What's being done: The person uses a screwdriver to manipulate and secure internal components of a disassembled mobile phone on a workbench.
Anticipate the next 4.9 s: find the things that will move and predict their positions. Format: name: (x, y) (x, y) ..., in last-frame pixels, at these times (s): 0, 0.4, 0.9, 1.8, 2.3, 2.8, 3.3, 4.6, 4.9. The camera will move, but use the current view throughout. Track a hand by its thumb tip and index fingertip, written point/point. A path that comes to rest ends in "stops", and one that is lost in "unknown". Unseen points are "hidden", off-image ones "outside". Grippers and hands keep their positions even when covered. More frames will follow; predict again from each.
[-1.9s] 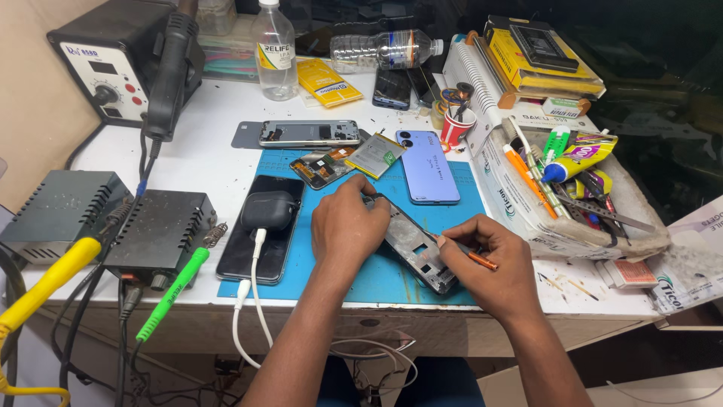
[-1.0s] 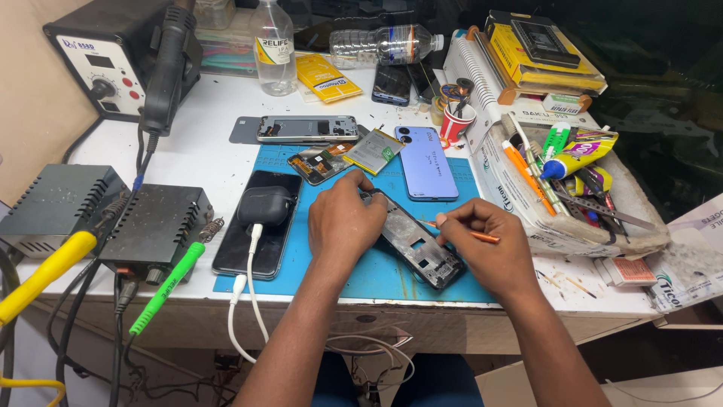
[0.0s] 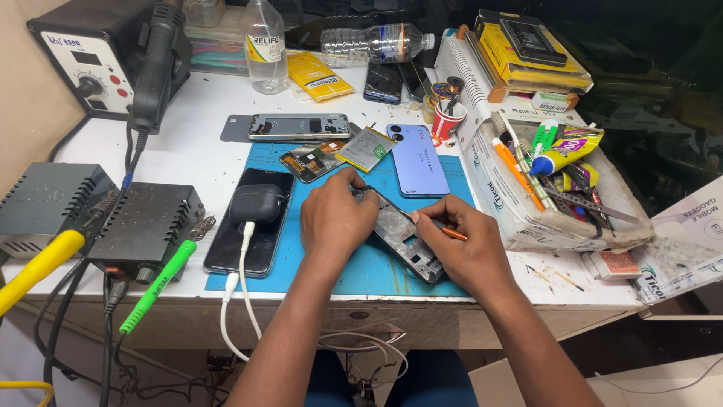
copper and black precision screwdriver: (435, 226) (455, 221) (504, 198) (466, 207) (464, 211) (447, 210) (465, 215) (452, 228) (452, 234)
right hand: (417, 221)/(421, 222) (430, 219)/(430, 210) (484, 195)/(478, 191) (443, 217)/(446, 206) (442, 216)/(443, 210) (433, 219)/(431, 212) (447, 222)/(451, 216) (433, 230)/(436, 223) (432, 234)/(432, 226)

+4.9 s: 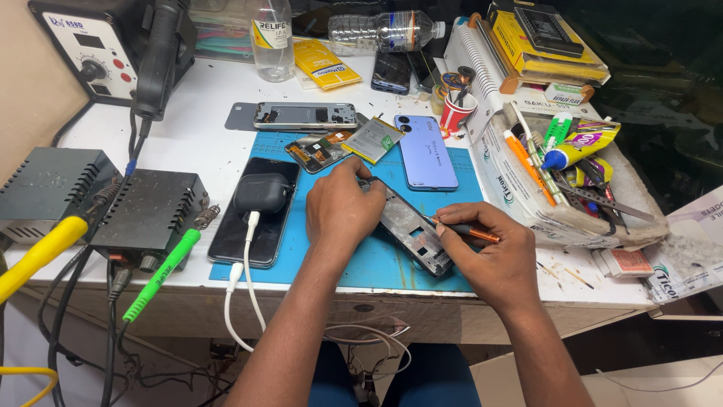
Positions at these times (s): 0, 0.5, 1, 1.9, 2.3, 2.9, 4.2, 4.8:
copper and black precision screwdriver: (463, 230) (452, 229) (452, 229) (449, 225) (448, 224) (445, 223) (442, 218) (446, 215)
right hand: (443, 229)/(443, 221) (436, 227)/(436, 220) (437, 227)/(440, 223) (434, 223)/(436, 219) (433, 224)/(435, 217) (432, 224)/(434, 218) (429, 221)/(430, 210) (427, 218)/(433, 210)

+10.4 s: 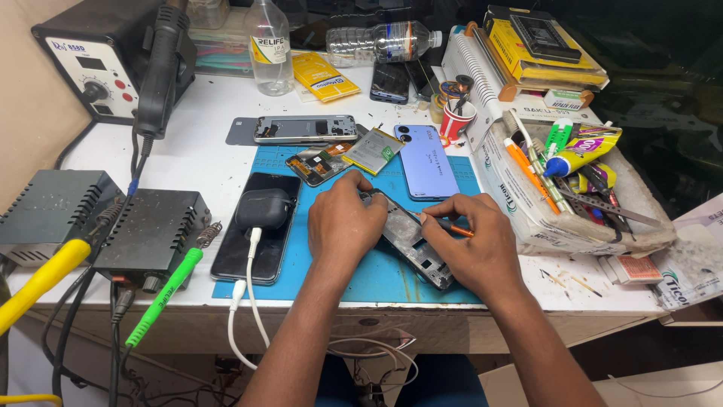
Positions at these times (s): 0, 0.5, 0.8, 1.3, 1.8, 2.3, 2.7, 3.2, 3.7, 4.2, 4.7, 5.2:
copper and black precision screwdriver: (443, 224) (439, 224) (437, 220) (436, 216) (431, 215) (432, 214) (456, 208) (459, 203) (446, 195) (449, 179) (429, 165) (468, 209)
left hand: (380, 199)/(366, 193) (380, 198)/(367, 192) (381, 200)/(367, 193) (382, 200)/(369, 194) (380, 200)/(368, 193) (381, 199)/(368, 192) (389, 189)/(373, 180) (404, 168)/(394, 155) (399, 176)/(392, 162) (398, 178)/(391, 165) (392, 182)/(384, 170) (382, 191)/(372, 185)
right hand: (425, 223)/(431, 218) (424, 223)/(431, 215) (419, 219)/(428, 211) (417, 217)/(426, 210) (416, 215)/(421, 209) (414, 212)/(422, 207) (440, 203)/(427, 201) (431, 194)/(414, 203) (450, 165)/(421, 185) (417, 193)/(427, 190) (416, 195)/(424, 186) (455, 193)/(450, 220)

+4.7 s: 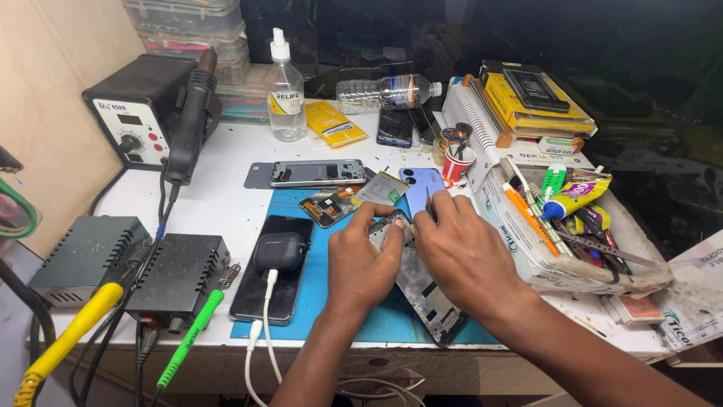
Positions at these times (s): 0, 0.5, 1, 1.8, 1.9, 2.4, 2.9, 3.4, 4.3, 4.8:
copper and black precision screwdriver: (433, 209) (471, 250) (447, 268) (440, 266) (443, 268) (444, 267) (442, 269) (456, 256) (454, 221) (462, 241)
left hand: (398, 226)/(390, 214) (389, 233)/(379, 226) (387, 244)/(379, 237) (389, 243)/(380, 237) (389, 242)/(380, 234) (390, 243)/(380, 234) (389, 243)/(380, 235) (391, 241)/(380, 233) (393, 235)/(381, 227) (393, 237)/(381, 227)
right hand: (421, 238)/(428, 229) (458, 235)/(454, 260) (432, 268)/(434, 260) (428, 264)/(433, 260) (430, 265)/(433, 260) (431, 263)/(434, 260) (429, 264)/(434, 260) (438, 248)/(440, 233) (443, 221)/(455, 232) (408, 233)/(413, 228)

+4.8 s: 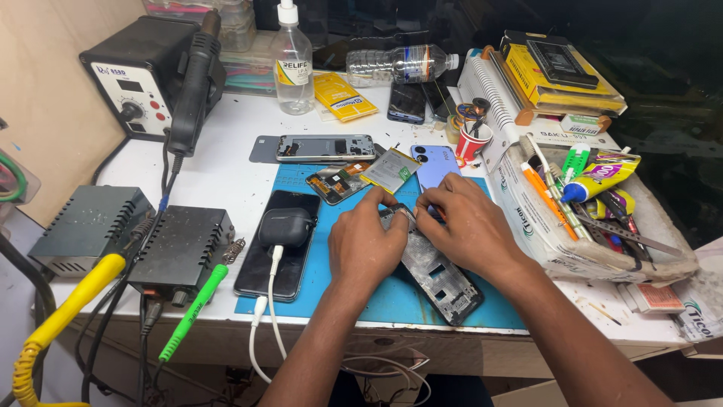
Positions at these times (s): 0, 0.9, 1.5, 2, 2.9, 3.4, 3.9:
copper and black precision screwdriver: (476, 222) (488, 257) (486, 261) (484, 263) (483, 267) (472, 261) (471, 260)
right hand: (419, 213)/(424, 207) (468, 257)/(469, 255) (467, 260)/(466, 256) (467, 262)/(465, 256) (463, 262)/(464, 256) (457, 262)/(458, 251) (457, 260)/(457, 249)

